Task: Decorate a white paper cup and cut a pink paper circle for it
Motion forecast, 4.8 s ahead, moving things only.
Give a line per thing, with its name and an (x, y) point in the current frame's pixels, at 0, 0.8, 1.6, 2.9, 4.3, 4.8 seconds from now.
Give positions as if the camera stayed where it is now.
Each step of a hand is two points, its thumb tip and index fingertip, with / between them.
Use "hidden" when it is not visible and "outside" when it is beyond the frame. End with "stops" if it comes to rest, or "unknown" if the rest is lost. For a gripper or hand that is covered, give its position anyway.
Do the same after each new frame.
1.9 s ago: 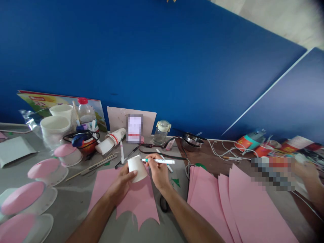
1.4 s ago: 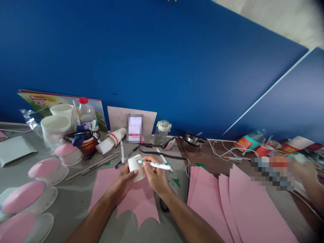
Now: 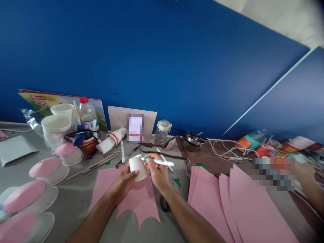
right hand: (148, 158)/(144, 159) (152, 154)/(150, 151) (148, 158)/(144, 158) (147, 161)/(144, 160) (149, 158)/(146, 158) (149, 159)/(147, 159)

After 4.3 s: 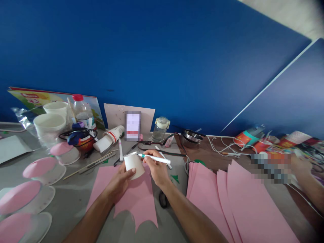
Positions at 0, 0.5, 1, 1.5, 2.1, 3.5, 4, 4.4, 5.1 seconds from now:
white marker with teal tip: (154, 158) (155, 157) (152, 161) (154, 158) (153, 160) (153, 164) (154, 161) (153, 162) (165, 156)
left hand: (136, 168)/(138, 156) (135, 168)/(139, 157) (135, 167)/(138, 156) (134, 167)/(138, 157) (135, 168)/(139, 156) (130, 162)/(135, 153) (135, 165)/(139, 155) (136, 165)/(139, 155) (131, 168)/(135, 155)
right hand: (146, 156)/(144, 156) (146, 157)/(144, 157) (143, 160)/(140, 159) (146, 157)/(144, 157) (144, 158)/(142, 158) (144, 156)/(141, 152) (146, 157)/(141, 152) (144, 158)/(141, 156) (159, 149)/(154, 145)

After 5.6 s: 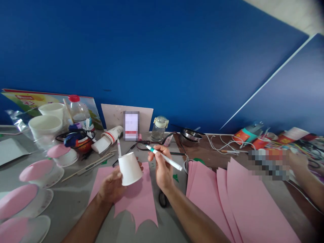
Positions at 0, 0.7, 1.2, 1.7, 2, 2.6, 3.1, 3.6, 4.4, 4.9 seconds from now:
white paper cup: (130, 169) (130, 161) (130, 161) (129, 161) stops
white marker with teal tip: (165, 158) (153, 164) (150, 166) (150, 168) (149, 167) (148, 168) (149, 166) (149, 166) (154, 160) (154, 159)
left hand: (122, 174)/(135, 159) (128, 164)/(132, 153) (124, 159)/(132, 156) (123, 159)/(130, 155) (124, 160)/(131, 154) (124, 159)/(130, 156) (125, 160)/(131, 157) (125, 160)/(130, 156) (122, 158)/(129, 152) (120, 158)/(127, 151)
right hand: (157, 152)/(155, 150) (142, 164)/(140, 165) (139, 166)/(137, 167) (139, 167)/(135, 169) (138, 167)/(135, 168) (138, 168)/(135, 169) (138, 169)/(136, 172) (139, 167)/(136, 168) (144, 160)/(142, 162) (144, 160)/(142, 162)

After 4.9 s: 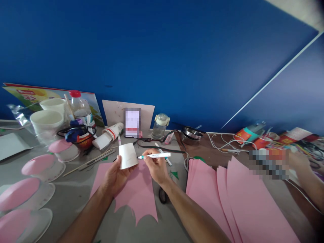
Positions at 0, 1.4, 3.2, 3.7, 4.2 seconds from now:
white paper cup: (128, 156) (128, 155) (137, 160) stops
white marker with teal tip: (154, 156) (154, 154) (162, 153) stops
white marker with teal band and cap: (163, 153) (163, 153) (163, 153) (158, 156) (153, 150)
left hand: (120, 154)/(128, 148) (122, 153)/(129, 148) (137, 165)/(135, 153) (134, 162)/(128, 151) (134, 168)/(135, 161)
right hand: (145, 156)/(143, 159) (159, 156)/(154, 139) (165, 154)/(161, 148) (160, 156)/(159, 152) (157, 155)/(158, 147)

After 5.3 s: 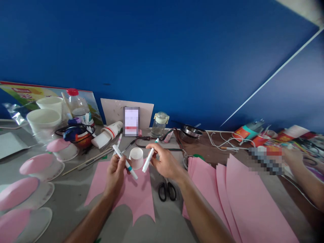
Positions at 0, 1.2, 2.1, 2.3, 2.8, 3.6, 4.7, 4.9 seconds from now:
white marker with teal tip: (150, 157) (150, 151) (163, 154) (161, 152) (155, 152) (140, 165) (161, 153) (158, 154)
white marker with teal band and cap: (125, 162) (146, 169) (123, 150) (122, 149) (122, 150) (129, 147) stops
small pale yellow cap: hidden hidden hidden hidden hidden (137, 161) (175, 179) (175, 179)
left hand: (125, 156)/(126, 161) (150, 176)/(150, 176) (131, 156)/(127, 153) (131, 157)/(125, 149) (128, 157)/(124, 153) (137, 163)/(136, 158) (145, 171)/(144, 171) (144, 170)/(144, 172)
right hand: (150, 158)/(145, 149) (148, 153)/(148, 145) (164, 156)/(162, 152) (163, 153)/(159, 148) (156, 151)/(153, 145) (142, 163)/(132, 156) (163, 152)/(158, 148) (163, 152)/(159, 150)

